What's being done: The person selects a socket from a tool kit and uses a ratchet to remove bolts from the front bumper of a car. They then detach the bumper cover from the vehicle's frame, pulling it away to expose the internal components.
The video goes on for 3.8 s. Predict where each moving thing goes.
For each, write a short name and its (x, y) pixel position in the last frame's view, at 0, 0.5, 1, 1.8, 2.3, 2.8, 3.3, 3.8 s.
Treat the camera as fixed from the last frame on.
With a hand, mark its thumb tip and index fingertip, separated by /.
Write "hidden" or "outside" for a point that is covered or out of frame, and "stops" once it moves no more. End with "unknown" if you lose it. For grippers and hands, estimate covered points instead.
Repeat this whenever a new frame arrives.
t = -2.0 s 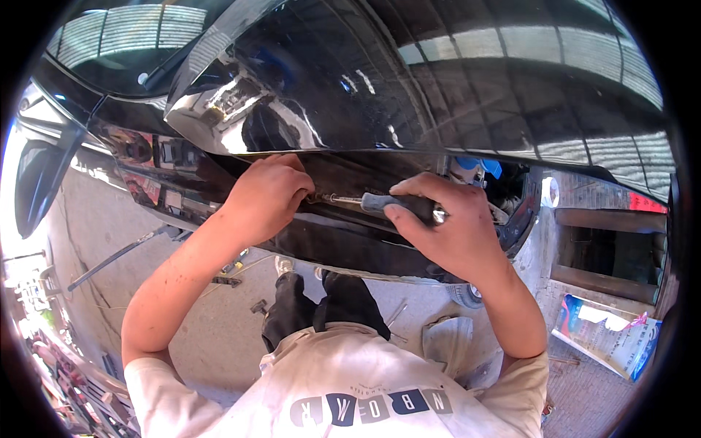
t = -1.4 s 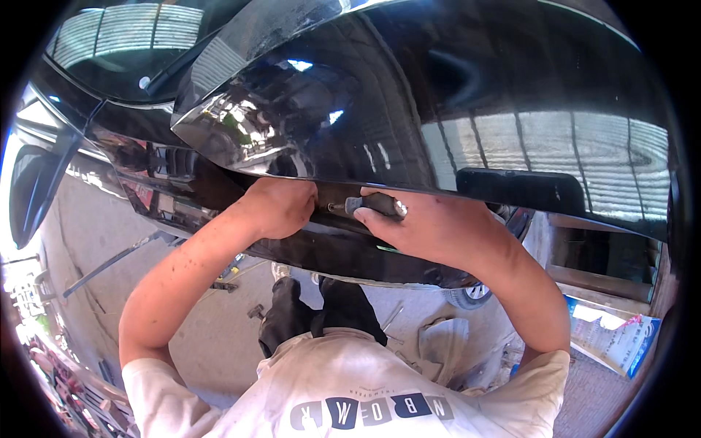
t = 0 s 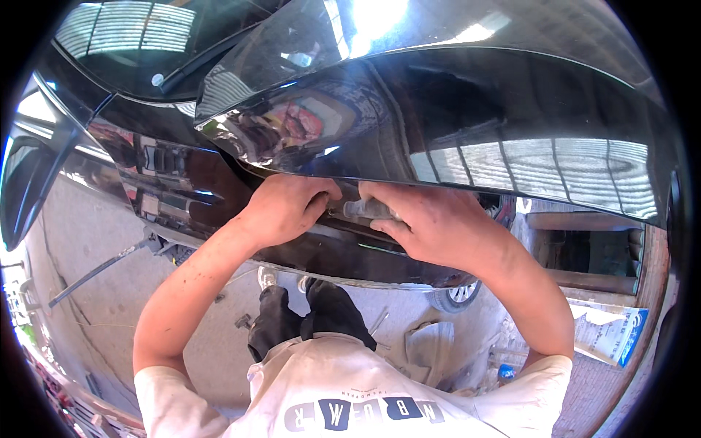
black-handled socket driver: (359, 209) (369, 201) (369, 195) (371, 194) (382, 188) (380, 201) (379, 200) (392, 198)
left hand: (325, 199)/(331, 197) (330, 206)/(350, 194) (364, 212)/(353, 184) (368, 219)/(365, 189) (373, 209)/(358, 188) (373, 219)/(370, 193) (380, 216)/(377, 183) (379, 213)/(377, 192)
right hand: (363, 234)/(371, 193) (365, 219)/(383, 176) (366, 207)/(385, 175) (372, 208)/(383, 175) (373, 215)/(382, 163) (383, 214)/(389, 184) (386, 209)/(399, 186) (386, 212)/(404, 181)

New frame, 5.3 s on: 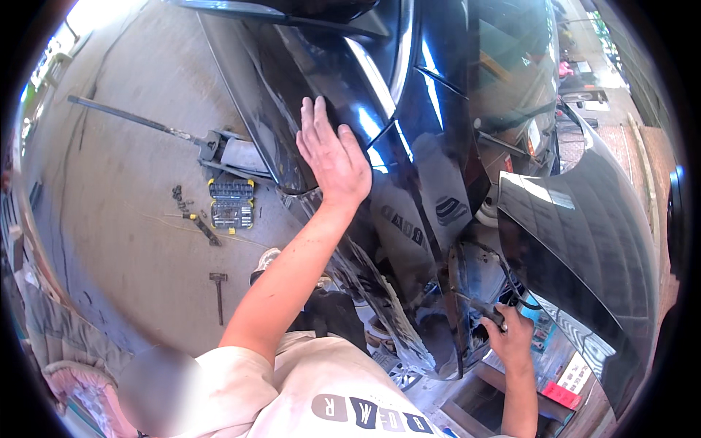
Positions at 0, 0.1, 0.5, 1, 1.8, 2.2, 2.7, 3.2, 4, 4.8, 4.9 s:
black-handled socket driver: (482, 309) (482, 307) (478, 312) (479, 309) (477, 302) (480, 303) (479, 301) (508, 329) (402, 406) (346, 383) (344, 381)
small metal socket bit: (455, 292) (455, 291) (456, 294) (461, 290) (466, 289) (467, 288) (470, 290) (496, 321) (404, 392) (348, 379) (346, 377)
left hand: (343, 128)/(319, 101) (340, 129)/(318, 100) (340, 126)/(317, 97) (337, 123)/(316, 97) (335, 124)/(313, 97) (331, 123)/(310, 97) (329, 121)/(306, 96) (325, 111)/(308, 86) (451, 312)/(442, 306) (456, 313)/(446, 310) (458, 315)/(449, 312)
right hand: (483, 320)/(497, 309) (485, 319)/(500, 308) (485, 329)/(493, 311) (472, 323)/(486, 308) (474, 312)/(490, 314) (494, 295)/(493, 311) (496, 291)/(492, 307) (525, 319)/(519, 330) (418, 413)/(410, 418) (369, 384)/(363, 389) (367, 383)/(361, 388)

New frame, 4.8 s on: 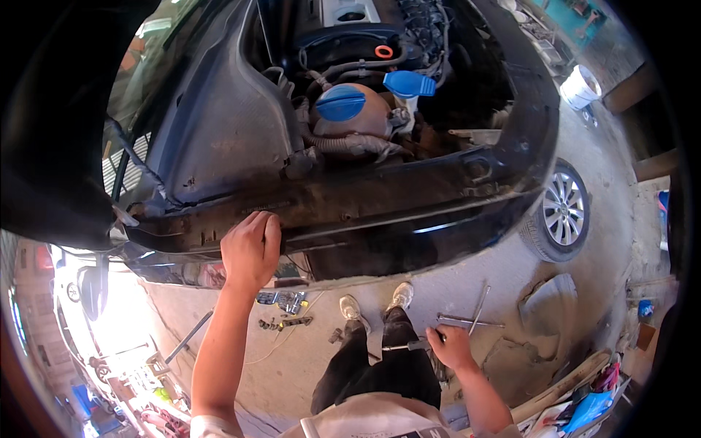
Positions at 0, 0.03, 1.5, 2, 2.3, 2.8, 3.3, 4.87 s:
black-handled socket driver: (414, 345) (413, 344) (403, 300) (383, 280) (374, 270) (380, 259) stops
small metal socket bit: (386, 348) (385, 347) (380, 299) (371, 281) (367, 273) (366, 265) stops
left hand: (270, 218)/(272, 226) (270, 218)/(274, 224) (273, 236)/(267, 217) unknown
right hand: (427, 330)/(435, 337) (427, 329)/(435, 336) (384, 294)/(392, 296) (380, 268)/(384, 269) (374, 264)/(377, 261) (452, 262)/(455, 258) (505, 236)/(530, 219) unknown

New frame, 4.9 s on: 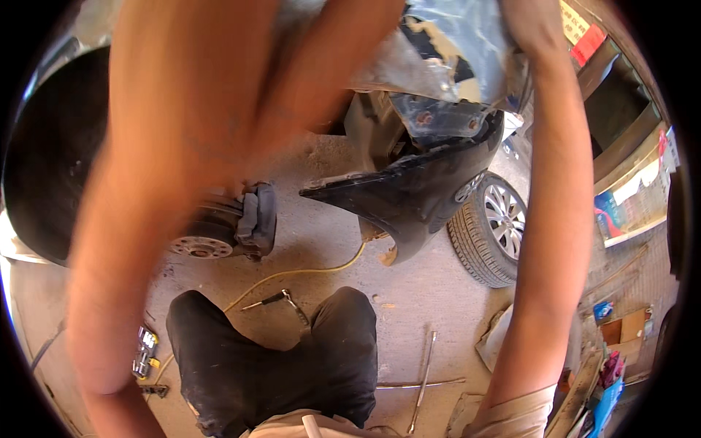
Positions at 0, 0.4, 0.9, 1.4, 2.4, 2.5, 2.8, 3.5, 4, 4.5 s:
black front bumper cover: (414, 197) (386, 196) (417, 202) (418, 204) (347, 197) stops
left hand: outside (305, 170)/(347, 158) (404, 165)/(428, 137) (413, 163)/(429, 140) (414, 145)/(450, 141) (413, 146)/(449, 141) (411, 144)/(447, 143) (404, 135)/(437, 119) (392, 125)/(433, 117) (398, 121)/(426, 125)

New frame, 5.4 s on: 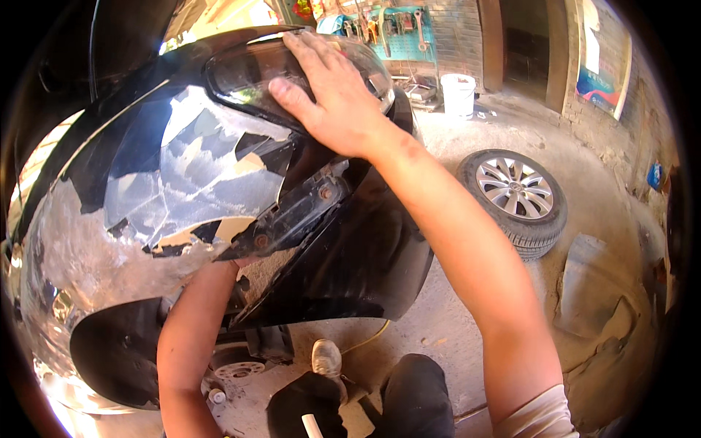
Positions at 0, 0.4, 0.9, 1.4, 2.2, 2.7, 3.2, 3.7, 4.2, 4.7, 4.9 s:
black front bumper cover: (356, 257) (356, 257) (379, 231) (384, 232) (382, 235) (389, 238) (386, 241) (361, 242) (368, 245) (367, 235) (323, 265)
left hand: (253, 191)/(278, 188) (288, 167)/(316, 173) (297, 182)/(325, 169) (304, 162)/(323, 178) (303, 190)/(332, 175) (265, 181)/(287, 178) (284, 283)/(299, 278) (298, 215)/(329, 209) (316, 217)/(343, 211) (314, 246)/(335, 241) (301, 239)/(319, 236)
right hand: (272, 92)/(295, 36) (254, 331)/(241, 274) (246, 346)/(247, 314) (249, 355)/(253, 327) (251, 352)/(253, 334) (262, 360)/(264, 335) (279, 362)/(285, 329) (279, 352)/(269, 318) (279, 353)/(268, 317) (272, 333)/(260, 299) (262, 229)/(276, 134)

